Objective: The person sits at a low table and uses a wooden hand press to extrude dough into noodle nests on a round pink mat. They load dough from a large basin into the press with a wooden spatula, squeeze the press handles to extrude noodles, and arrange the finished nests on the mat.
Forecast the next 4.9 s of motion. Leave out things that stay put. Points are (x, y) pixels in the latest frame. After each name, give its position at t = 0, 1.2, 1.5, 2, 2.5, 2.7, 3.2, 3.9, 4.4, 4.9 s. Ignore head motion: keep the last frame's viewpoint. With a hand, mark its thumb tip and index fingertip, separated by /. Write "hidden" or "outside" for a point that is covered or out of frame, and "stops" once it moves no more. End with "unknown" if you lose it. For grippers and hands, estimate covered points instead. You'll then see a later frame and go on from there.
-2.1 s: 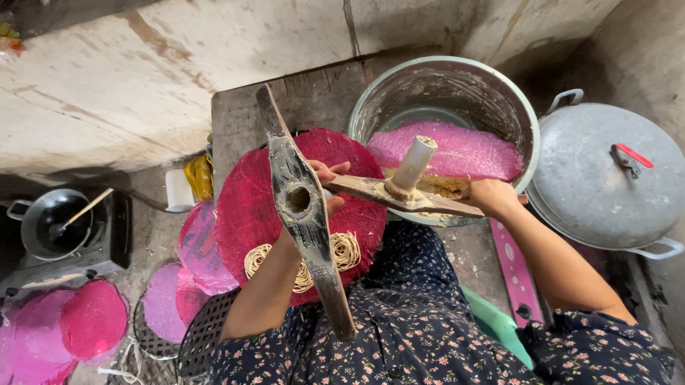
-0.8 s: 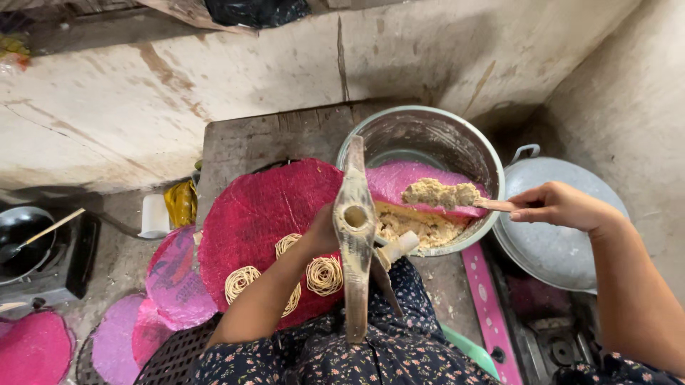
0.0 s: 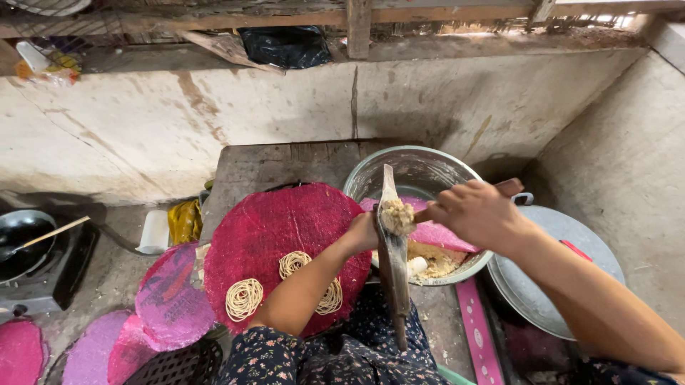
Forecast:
wooden press half with hole and metal barrel: (392, 222) (386, 220) (386, 205) (396, 220) (389, 208) (400, 213) (397, 220) (382, 203) (359, 196) (218, 194)
wooden press half with white plunger: (390, 273) (406, 267) (410, 259) (407, 266) (406, 261) (412, 261) (401, 270) (410, 257) (396, 256) (339, 218)
wooden spatula: (455, 205) (451, 180) (496, 198) (471, 201) (496, 187) (485, 187) (447, 212) (452, 229) (462, 229) (440, 260)
left hand: (391, 233)/(387, 225) (392, 226)/(388, 217) (392, 213)/(389, 204) (404, 231)/(397, 219) (398, 218)/(398, 206) (400, 223)/(396, 212) (395, 228)/(391, 218) (390, 210)/(390, 205) (367, 197)/(373, 196) (259, 199)/(251, 180)
right hand: (447, 221)/(435, 209) (453, 188)/(458, 177) (499, 200)/(507, 191) (465, 210)/(471, 197) (490, 193)/(502, 183) (483, 192)/(493, 181) (444, 221)/(450, 214) (459, 242)/(469, 231) (471, 245)/(478, 236) (433, 260)/(440, 251)

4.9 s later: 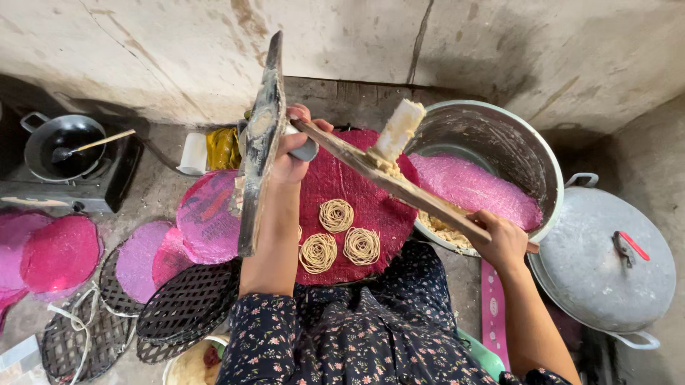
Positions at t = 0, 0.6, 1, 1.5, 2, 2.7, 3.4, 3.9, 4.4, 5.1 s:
wooden press half with hole and metal barrel: (263, 128) (255, 132) (309, 146) (372, 197) (389, 204) (429, 222) (406, 195) (396, 195) (410, 210) (428, 180)
wooden press half with white plunger: (383, 171) (381, 165) (419, 231) (463, 186) (410, 195) (474, 200) (440, 199) (431, 203) (444, 221) (464, 195)
wooden spatula: (476, 229) (501, 250) (495, 246) stops
left hand: (303, 139)/(298, 117) (296, 138)/(289, 115) (347, 176)/(350, 147) (381, 208)/(390, 178) (389, 215)/(384, 195) (389, 147)/(409, 96) (329, 101)/(354, 120) (319, 101)/(341, 124) (393, 158)/(422, 168) (390, 210)/(387, 182)
right hand: (466, 227)/(476, 219) (508, 262)/(519, 254) (480, 233)/(424, 223) (446, 220)/(478, 147) (399, 244)/(420, 181) (529, 261)/(462, 242) (488, 255)/(470, 237) (477, 262)/(463, 230) (488, 285)/(472, 252) (475, 252)/(467, 231)

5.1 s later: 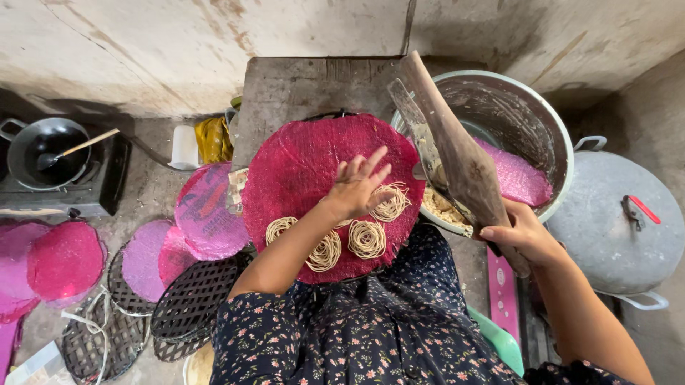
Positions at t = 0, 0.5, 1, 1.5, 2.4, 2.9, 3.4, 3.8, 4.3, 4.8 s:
wooden press half with hole and metal barrel: (430, 160) (296, 196) (291, 224) (307, 229) (309, 227) (309, 226) (409, 166) (406, 159) (393, 154) (383, 152)
wooden press half with white plunger: (468, 173) (320, 199) (294, 213) (303, 217) (311, 216) (315, 216) (439, 159) (434, 147) (417, 145) (403, 143)
left hand: (393, 194)/(387, 164) (331, 199)/(325, 182) (304, 208)/(301, 185) (317, 216)/(311, 189) (326, 221)/(315, 187) (330, 221)/(320, 188) (403, 166)/(407, 133) (301, 55)/(356, 35) (289, 79)/(329, 50) (267, 73)/(311, 38)
right hand: (483, 233)/(472, 209) (399, 188)/(390, 175) (414, 181)/(400, 179) (421, 197)/(417, 192) (383, 179)/(386, 176) (454, 192)/(457, 186) (466, 209)/(430, 205) (471, 167)/(445, 186) (450, 168)/(448, 181) (439, 173)/(447, 175)

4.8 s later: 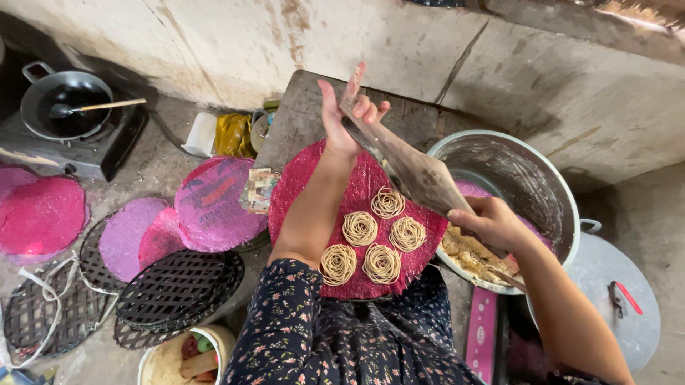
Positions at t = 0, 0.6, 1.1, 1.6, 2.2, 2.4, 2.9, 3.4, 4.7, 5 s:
wooden press half with hole and metal barrel: (405, 184) (402, 198) (423, 177) (429, 185) (425, 182) (426, 196) (424, 197) (432, 199) (478, 268) (455, 237)
wooden press half with white plunger: (426, 181) (425, 202) (449, 182) (453, 187) (445, 182) (446, 196) (440, 196) (446, 196) (475, 285) (560, 286)
left hand: (317, 85)/(365, 65) (378, 141)/(406, 159) (397, 180)/(387, 188) (369, 67)/(416, 56) (357, 84)/(396, 71) (357, 83)/(398, 72) (349, 87)/(392, 76) (425, 176)/(435, 184) (474, 269)/(469, 262) (450, 245)/(445, 235)
right hand: (453, 217)/(456, 221) (455, 239)/(449, 235) (468, 224)/(459, 225) (479, 219)/(463, 233) (472, 215)/(466, 219) (472, 225)/(465, 220) (465, 229)/(459, 219) (470, 234)/(466, 230) (486, 280)/(502, 251) (575, 252)/(605, 235)

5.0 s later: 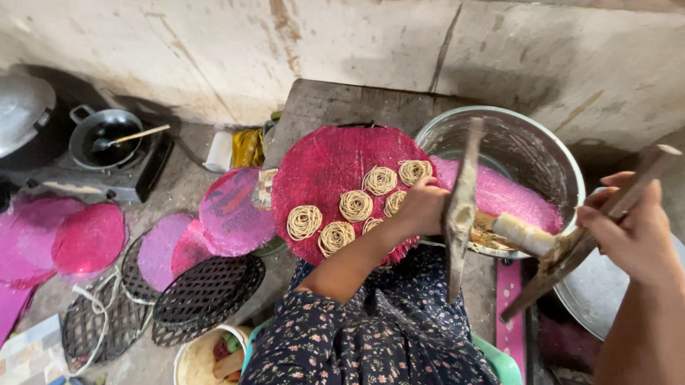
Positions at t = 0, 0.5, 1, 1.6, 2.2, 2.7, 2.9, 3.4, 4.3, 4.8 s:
wooden press half with hole and metal barrel: (461, 214) (386, 159) (387, 155) (373, 154) (364, 178) (452, 189) (464, 182) (455, 175) (453, 166) (458, 176)
wooden press half with white plunger: (573, 248) (479, 181) (466, 198) (452, 197) (408, 235) (439, 236) (442, 232) (442, 228) (463, 227) (464, 228)
wooden spatula: (487, 221) (513, 241) (512, 228) (472, 232) (504, 223) (555, 189) (557, 161) (574, 161) (496, 190) (516, 197)
left hand: (457, 223)/(451, 213) (422, 174)/(421, 149) (415, 171)/(416, 150) (400, 173)/(400, 145) (387, 206)/(397, 186) (443, 197)/(441, 191) (449, 194)/(446, 188) (443, 189)/(438, 177) (457, 175)/(458, 167) (457, 176)/(455, 172)
right hand: (582, 211)/(611, 190) (488, 233)/(496, 216) (482, 223)/(489, 231) (438, 213)/(437, 211) (494, 233)/(497, 228) (552, 202)/(547, 183) (527, 181)/(521, 167) (558, 171)/(568, 166) (502, 201)/(504, 202) (508, 203)/(524, 202)

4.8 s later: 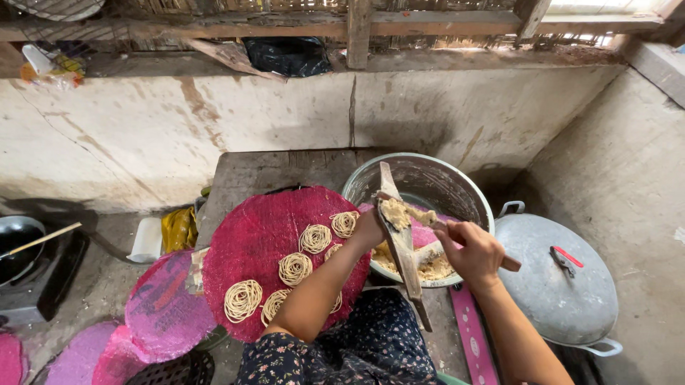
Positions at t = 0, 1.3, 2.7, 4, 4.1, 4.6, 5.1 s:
wooden press half with hole and metal barrel: (394, 217) (320, 218) (325, 264) (281, 241) (278, 245) (306, 252) (315, 230)
wooden press half with white plunger: (412, 265) (390, 272) (356, 222) (312, 230) (310, 237) (336, 243) (341, 227)
wooden spatula: (444, 228) (460, 270) stops
left hand: (393, 218)/(390, 214) (348, 242)/(351, 210) (236, 234)/(231, 144) (167, 190)/(200, 197) (163, 198)/(197, 205) (280, 205)/(315, 217) (299, 239)/(296, 243)
right hand: (441, 234)/(453, 230) (421, 262)/(374, 266) (425, 253)/(372, 268) (372, 257)/(358, 246) (371, 265)/(359, 258) (387, 272)/(368, 258) (382, 265)/(370, 251)

